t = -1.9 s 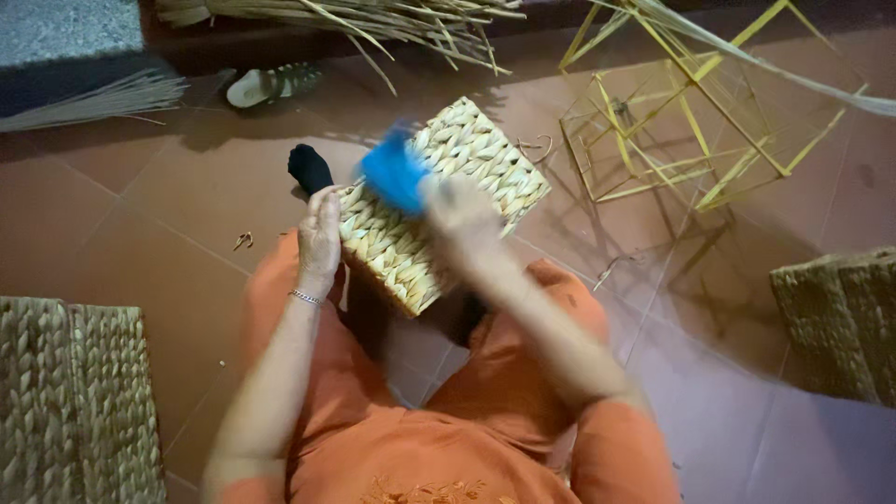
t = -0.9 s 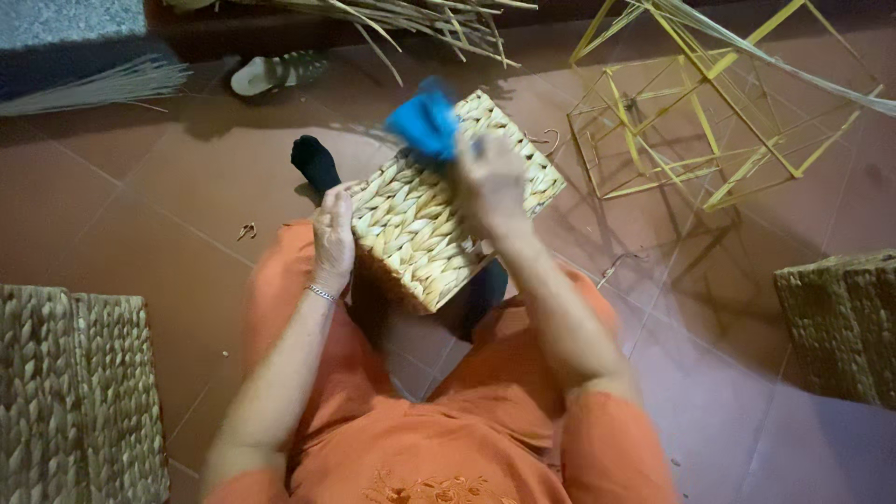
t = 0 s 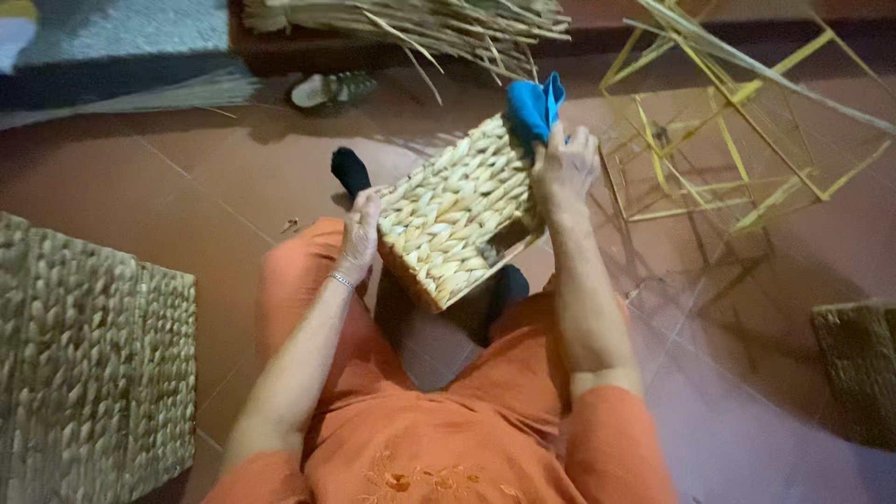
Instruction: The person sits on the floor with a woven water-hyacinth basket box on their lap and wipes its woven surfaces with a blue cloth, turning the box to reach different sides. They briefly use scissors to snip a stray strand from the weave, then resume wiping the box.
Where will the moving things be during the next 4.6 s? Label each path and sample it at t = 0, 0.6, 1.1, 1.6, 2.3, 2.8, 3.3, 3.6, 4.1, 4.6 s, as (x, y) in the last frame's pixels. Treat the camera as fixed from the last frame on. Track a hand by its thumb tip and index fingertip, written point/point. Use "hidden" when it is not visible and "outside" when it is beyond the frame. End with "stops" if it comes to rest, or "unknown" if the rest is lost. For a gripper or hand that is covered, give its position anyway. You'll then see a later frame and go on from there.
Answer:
woven water-hyacinth basket box: (459, 213) (445, 215) (382, 259) (404, 228) (394, 246) (406, 242) (409, 239) (405, 241) stops
blue cloth: (535, 109) (493, 140) (473, 196) (447, 188) (490, 177) (403, 202) (320, 268) (438, 183) (304, 278) (470, 167)
left hand: (374, 195)/(386, 190) (355, 200)/(372, 194) (295, 288)/(322, 279) (304, 273)/(346, 269) (289, 270)/(314, 263) (299, 275)/(310, 266) (294, 274)/(307, 267) (297, 272)/(296, 263) (299, 273)/(315, 264) (295, 266)/(312, 255)
right hand: (539, 144)/(554, 121) (520, 179)/(520, 143) (486, 210)/(487, 193) (464, 231)/(466, 200) (484, 210)/(500, 179) (444, 232)/(427, 201) (374, 289)/(358, 261) (460, 216)/(458, 187) (355, 294)/(338, 272) (469, 193)/(476, 173)

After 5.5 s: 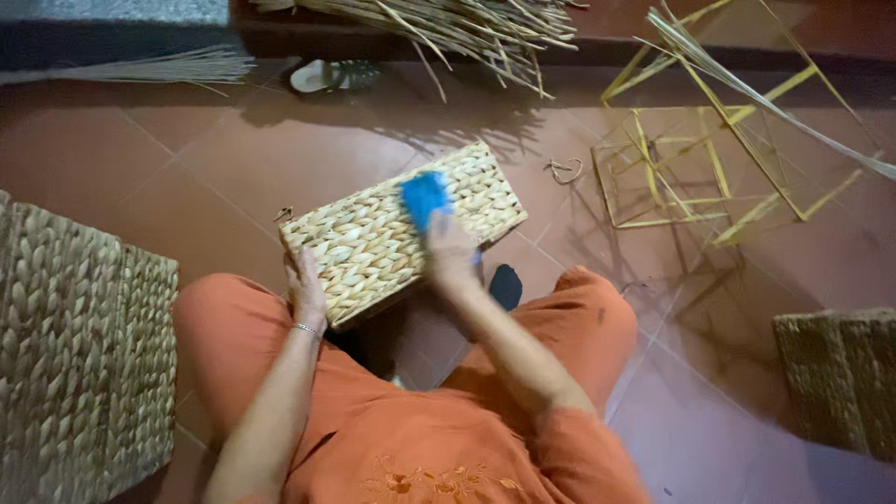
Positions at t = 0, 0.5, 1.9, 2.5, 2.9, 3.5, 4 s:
blue cloth: (427, 202) (458, 196) (337, 274) (414, 219) (442, 221) (344, 293) (451, 219)
left hand: (304, 246)/(293, 236) (315, 230)/(280, 223) (298, 276)/(289, 264) (303, 268)/(292, 255) (305, 268)/(289, 256) (298, 269)/(286, 259) (301, 263)/(286, 256)
right hand: (441, 231)/(442, 206) (463, 227)/(472, 191) (374, 303)/(363, 270) (429, 253)/(428, 231) (459, 257)/(464, 227) (382, 324)/(379, 288) (454, 255)/(464, 232)

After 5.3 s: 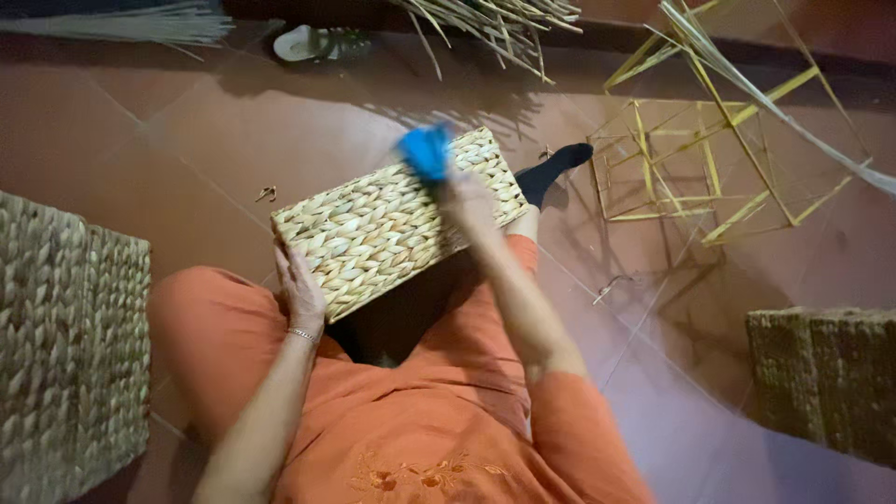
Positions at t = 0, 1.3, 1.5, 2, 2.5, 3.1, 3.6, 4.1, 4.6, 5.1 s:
blue cloth: (426, 153) (318, 269) (371, 214) (397, 215) (514, 187) (370, 196) (404, 212) (514, 202) (353, 281) (553, 197)
left hand: (291, 248)/(276, 234) (287, 247)/(270, 233) (284, 250)/(273, 237) (282, 251)/(269, 237) (293, 254)/(272, 246) (285, 253)/(270, 242) (285, 253)/(269, 241) (289, 255)/(265, 246) stops
right hand: (441, 191)/(443, 149) (354, 308)/(351, 270) (405, 251)/(399, 216) (408, 258)/(410, 233) (503, 214)/(521, 193) (411, 229)/(397, 192) (414, 255)/(427, 226) (508, 231)/(524, 211) (393, 317)/(391, 280) (547, 206)/(551, 195)

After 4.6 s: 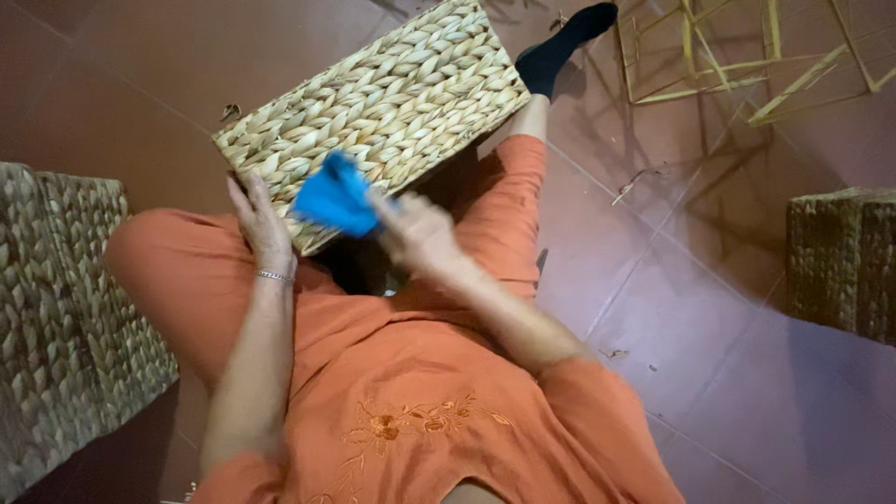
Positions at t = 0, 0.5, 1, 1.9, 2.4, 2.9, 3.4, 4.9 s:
woven water-hyacinth basket box: (371, 119) (361, 124) (355, 103) (432, 105) (461, 123) (463, 117) (445, 129) (441, 128)
blue cloth: (337, 197) (568, 70) (520, 14) (385, 175) (368, 162) (359, 157) outside outside
left hand: (253, 181)/(235, 170) (258, 179)/(235, 169) (250, 178)/(234, 161) (277, 95)/(277, 68) (323, 112)/(351, 105) (328, 116)/(348, 106) (322, 110)/(348, 105) (326, 106)/(342, 112)
right hand: (389, 232)/(379, 192) (559, 83)/(565, 69) (509, 44)/(520, 26) (411, 230)/(426, 163) (422, 188)/(399, 153) (414, 201)/(392, 160) (526, 24)/outside (522, 50)/outside

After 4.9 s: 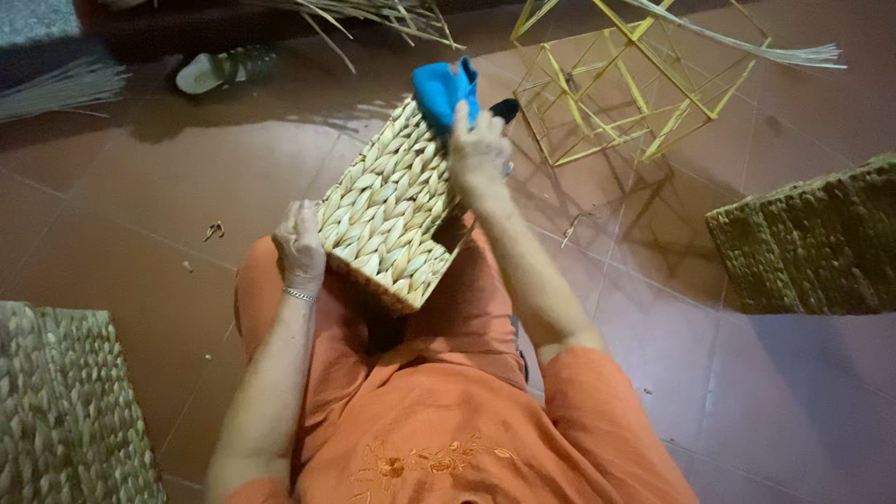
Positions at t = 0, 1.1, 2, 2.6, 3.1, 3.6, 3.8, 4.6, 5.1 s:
woven water-hyacinth basket box: (399, 207) (409, 193) (407, 203) (408, 207) (406, 211) (394, 215) (408, 201) (409, 185) (404, 193)
blue cloth: (447, 92) (364, 279) (417, 234) (400, 280) (414, 229) (375, 204) (358, 194) (339, 244) (456, 85)
left hand: (301, 206)/(315, 210) (301, 207)/(321, 199) (298, 207)/(317, 200) (297, 208)/(316, 199) (297, 207)/(318, 199) (298, 204)/(321, 199) (291, 204)/(322, 196) (308, 192)/(339, 190) (303, 193)/(331, 188)
right hand: (449, 139)/(456, 100) (416, 309)/(392, 280) (460, 264)/(442, 237) (452, 305)/(431, 278) (462, 266)/(437, 236) unknown

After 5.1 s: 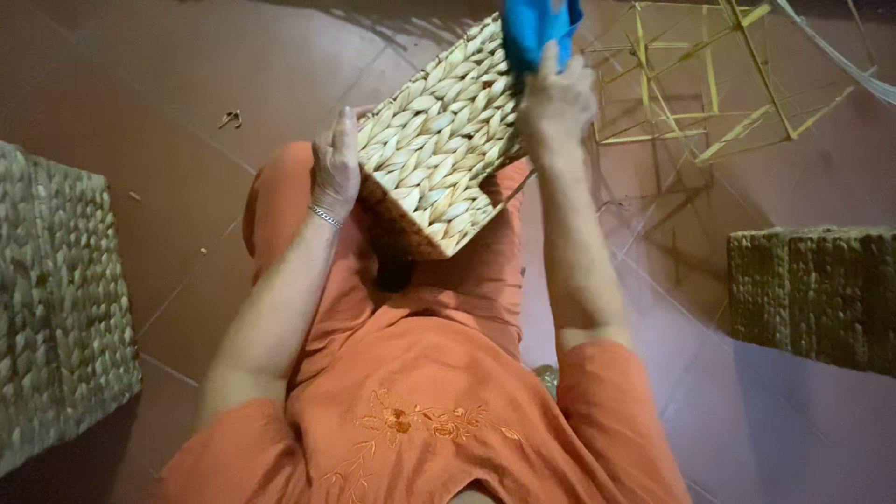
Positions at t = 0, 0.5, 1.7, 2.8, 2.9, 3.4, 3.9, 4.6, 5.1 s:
woven water-hyacinth basket box: (451, 140) (459, 141) (457, 132) (366, 187) (361, 176) (368, 140) (325, 158) (393, 159) (384, 160)
blue cloth: (539, 31) (440, 88) (381, 179) (466, 102) (468, 95) (304, 149) (480, 119) (408, 127) (489, 74)
left hand: (343, 111)/(373, 112) (344, 116)/(371, 115) (340, 117)/(360, 121) (268, 237)/(269, 215) (250, 225)/(263, 205) (217, 198)/(213, 194) (176, 192)/(208, 174) (284, 212)/(281, 203) (290, 202)/(269, 190)
right hand: (526, 74)/(547, 36) (486, 142)/(473, 97) (432, 223)/(414, 183) (487, 134)/(478, 101) (484, 137)/(476, 98) (365, 196)/(360, 150) (479, 130)/(489, 111) (427, 175)/(419, 146) (488, 113)/(492, 72)

